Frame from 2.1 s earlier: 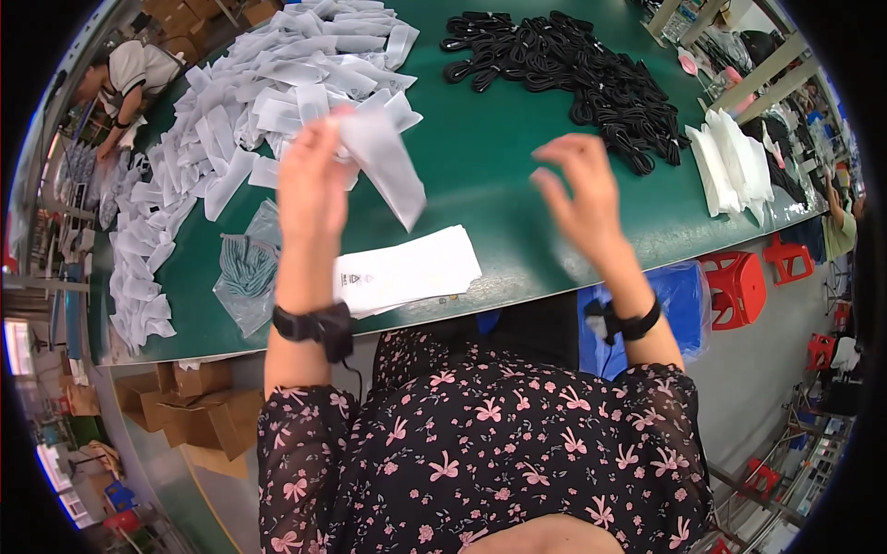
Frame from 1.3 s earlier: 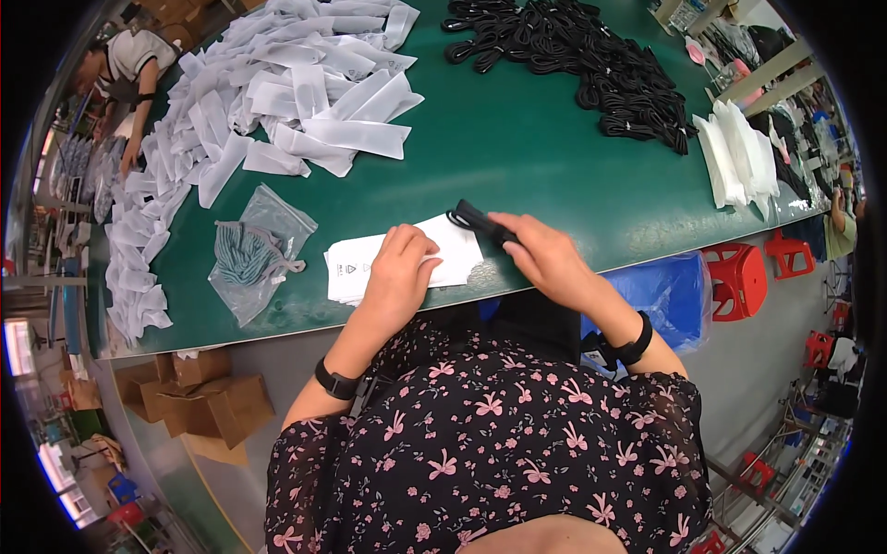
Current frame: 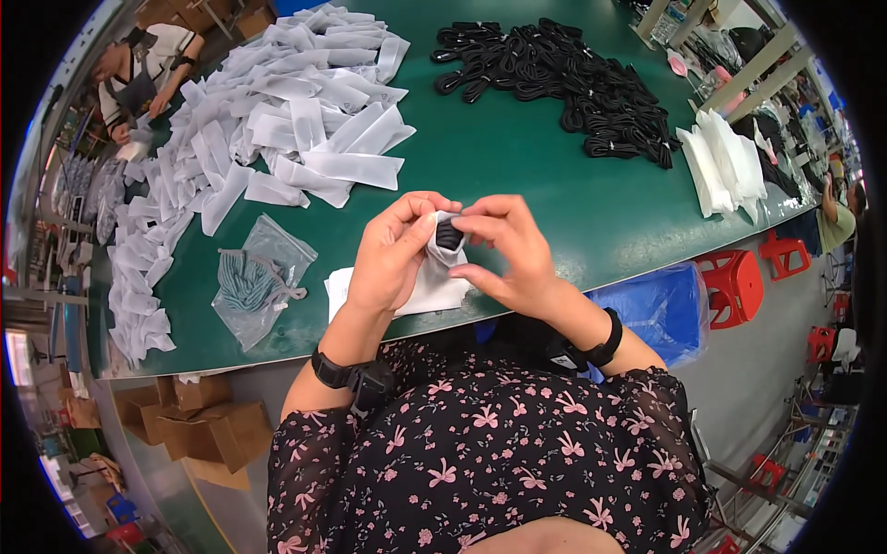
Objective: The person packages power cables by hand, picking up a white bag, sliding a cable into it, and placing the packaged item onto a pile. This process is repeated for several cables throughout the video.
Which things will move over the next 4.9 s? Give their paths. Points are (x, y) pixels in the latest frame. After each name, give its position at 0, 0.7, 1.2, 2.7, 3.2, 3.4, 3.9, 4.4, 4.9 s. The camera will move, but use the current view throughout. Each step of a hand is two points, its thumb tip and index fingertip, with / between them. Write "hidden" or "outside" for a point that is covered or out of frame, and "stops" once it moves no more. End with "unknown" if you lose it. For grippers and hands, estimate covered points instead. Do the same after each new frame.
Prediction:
white translucent bag: (443, 249) (360, 170) stops
white translucent bag: (395, 288) (395, 288) (395, 288) (429, 262) (436, 253) (440, 251) (442, 267) (430, 192) (333, 174)
coiled black cable: (614, 148) (620, 147) (495, 230) (473, 253) (443, 229) (446, 224) (447, 236) hidden hidden
coiled black cable: hidden hidden (646, 168) (646, 168) (646, 168) (646, 168) (646, 168) (646, 168) (627, 166)
left hand: (436, 218)/(441, 220) (393, 235)/(388, 214) (438, 279)/(432, 274) (440, 249)/(434, 248) (436, 197)/(447, 195) (429, 191)/(446, 189) (434, 203)/(456, 203) (375, 153)/(395, 143) (434, 281)/(431, 262)
right hand: (456, 261)/(465, 223) (622, 156)/(621, 135) (512, 244)/(510, 223) (482, 264)/(471, 237) (455, 243)/(444, 214) (452, 242)/(446, 212) (464, 247)/(465, 242) (487, 174)/(493, 156) (629, 164)/(637, 155)

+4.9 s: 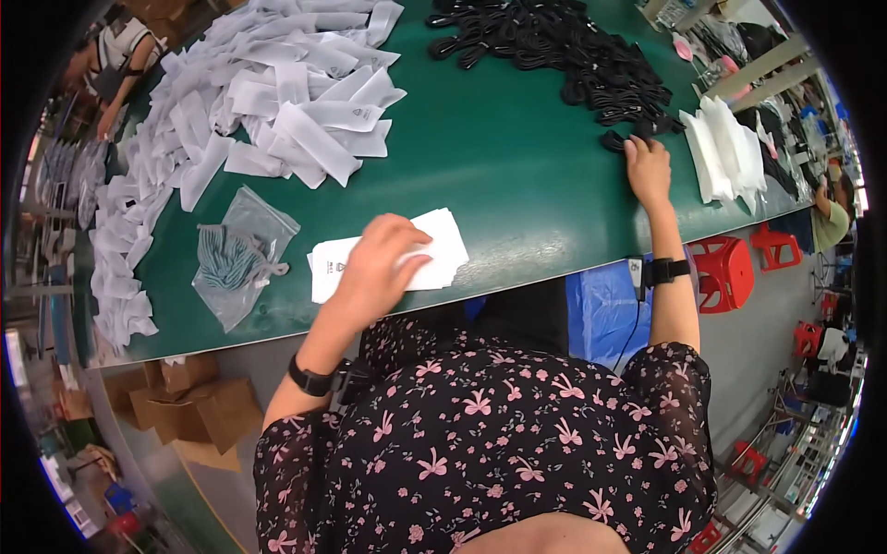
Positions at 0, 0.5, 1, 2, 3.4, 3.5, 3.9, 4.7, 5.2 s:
white translucent bag: (388, 256) (388, 256) (384, 258) (380, 224) (407, 200) (409, 200) (430, 205) (335, 113) (335, 113)
coiled black cable: (626, 145) (494, 183) (462, 259) (470, 240) (471, 227) (475, 234) (475, 237) hidden hidden
coiled black cable: hidden (639, 135) (639, 135) (639, 135) (639, 135) (639, 135) (639, 135) (639, 135) (553, 146)
left hand: (422, 257)/(420, 236) (426, 257)/(420, 252) (419, 245)/(415, 245) (417, 237)/(412, 235) (419, 216)/(413, 215) (424, 217)/(418, 216) (441, 226)/(435, 224) (258, 100)/(253, 82) (428, 274)/(426, 255)
right hand: (629, 144)/(637, 135) (518, 204)/(509, 175) (502, 271)/(478, 249) (486, 237)/(476, 223) (510, 248)/(488, 224) (511, 249)/(486, 227) (475, 246)/(476, 226) (578, 113)/(587, 97) (562, 166)/(569, 143)

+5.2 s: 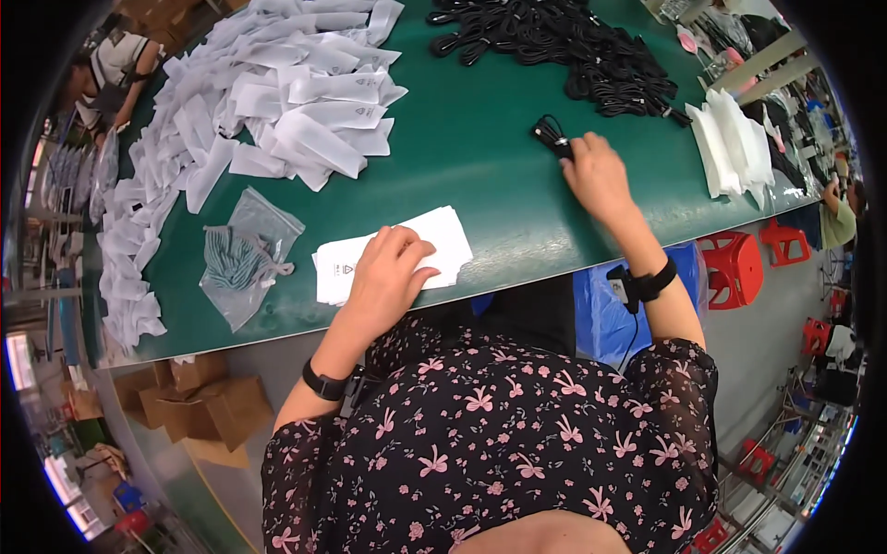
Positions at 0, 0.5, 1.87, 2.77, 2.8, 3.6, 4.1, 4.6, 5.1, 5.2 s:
white translucent bag: (391, 255) (391, 255) (391, 228) (322, 144) stops
coiled black cable: (557, 141) (498, 200) (479, 245) hidden hidden hidden hidden hidden hidden hidden
coiled black cable: hidden hidden hidden hidden hidden (540, 149) (473, 176) (478, 197) (488, 218) (489, 217)
pile of coiled black cables: (561, 44) (561, 44) (561, 44) (567, 44) (568, 43) (521, 47) (503, 66) stops
left hand: (432, 272)/(430, 253) (443, 267)/(438, 252) (438, 244)/(434, 240) (376, 252)/(368, 185) (392, 280)/(391, 206) (390, 300)/(379, 226) (411, 261)/(394, 214) (438, 241)/(429, 234) (443, 233)/(437, 228) (438, 234)/(431, 228)
right hand: (566, 162)/(573, 139) (513, 192)/(487, 175) (475, 254)/(474, 227) (650, 79)/(667, 72) (652, 77)/(669, 71) (573, 75)/(595, 68) (504, 141)/(503, 106) (484, 215)/(470, 186) (498, 232)/(488, 200) (501, 233)/(491, 201)

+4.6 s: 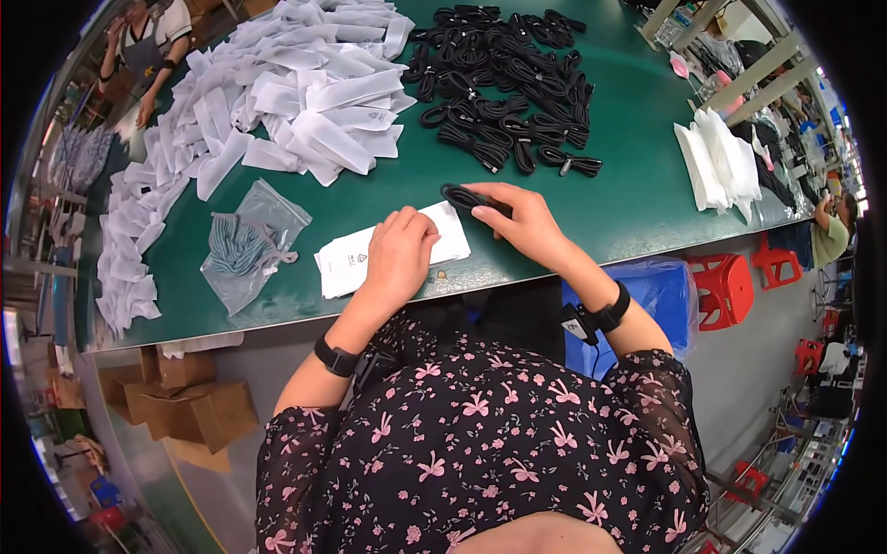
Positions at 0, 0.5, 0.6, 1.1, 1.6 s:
white translucent bag: (392, 251) (392, 251) (393, 246) (399, 224) (434, 217)
coiled black cable: (475, 201) (484, 219) (484, 218) (474, 239) (479, 200)
left hand: (435, 241)/(428, 234) (441, 233)/(436, 227) (436, 233)/(430, 227) (439, 233)/(435, 228) (444, 203)/(438, 198)
right hand: (480, 218)/(468, 191) (493, 233)/(485, 202) (495, 235)/(487, 203) (487, 249)/(477, 226) (467, 211)/(483, 183)

